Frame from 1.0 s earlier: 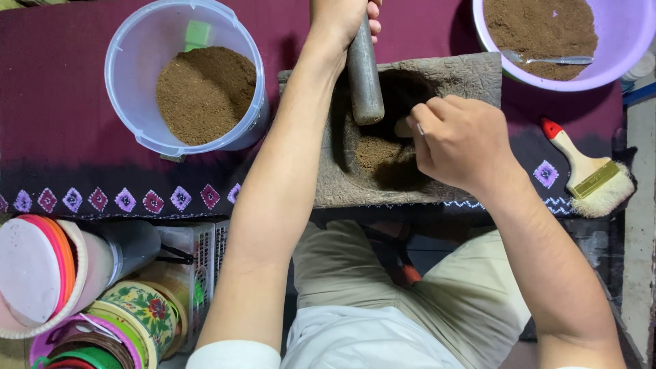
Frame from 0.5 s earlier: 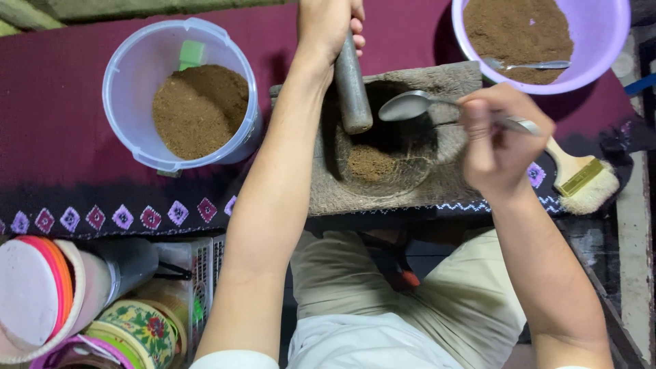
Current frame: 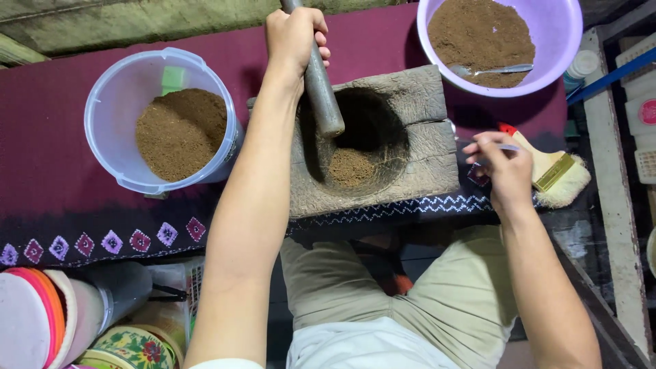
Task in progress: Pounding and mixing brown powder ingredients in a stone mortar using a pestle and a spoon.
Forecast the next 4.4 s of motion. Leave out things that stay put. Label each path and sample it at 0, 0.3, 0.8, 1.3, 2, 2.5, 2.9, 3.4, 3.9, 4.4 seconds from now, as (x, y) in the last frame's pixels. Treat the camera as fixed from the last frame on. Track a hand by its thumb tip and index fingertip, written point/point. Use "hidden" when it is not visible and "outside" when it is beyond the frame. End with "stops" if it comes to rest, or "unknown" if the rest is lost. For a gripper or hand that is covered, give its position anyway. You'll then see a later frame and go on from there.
dark gray pestle: (312, 65) (312, 67) (329, 71) (338, 89) (348, 100) (358, 183) (398, 203) (381, 212) (411, 258) (401, 232)
left hand: (323, 31)/(316, 33) (319, 11)/(311, 15) outside/(336, 11) outside/(347, 21) (312, 3)/(316, 34) (382, 64)/(361, 54) (398, 119)/(380, 76) (394, 125)/(374, 84) (390, 123)/(369, 77) (395, 133)/(357, 120)
right hand: (483, 137)/(482, 139) (486, 151)/(487, 142) (419, 116)/(422, 90) (374, 103)/(380, 59) (329, 60)/(338, 48) (424, 167)/(388, 162) (443, 187)/(422, 207) (407, 213)/(391, 220) (504, 345)/(479, 323) (435, 272)/(434, 266)

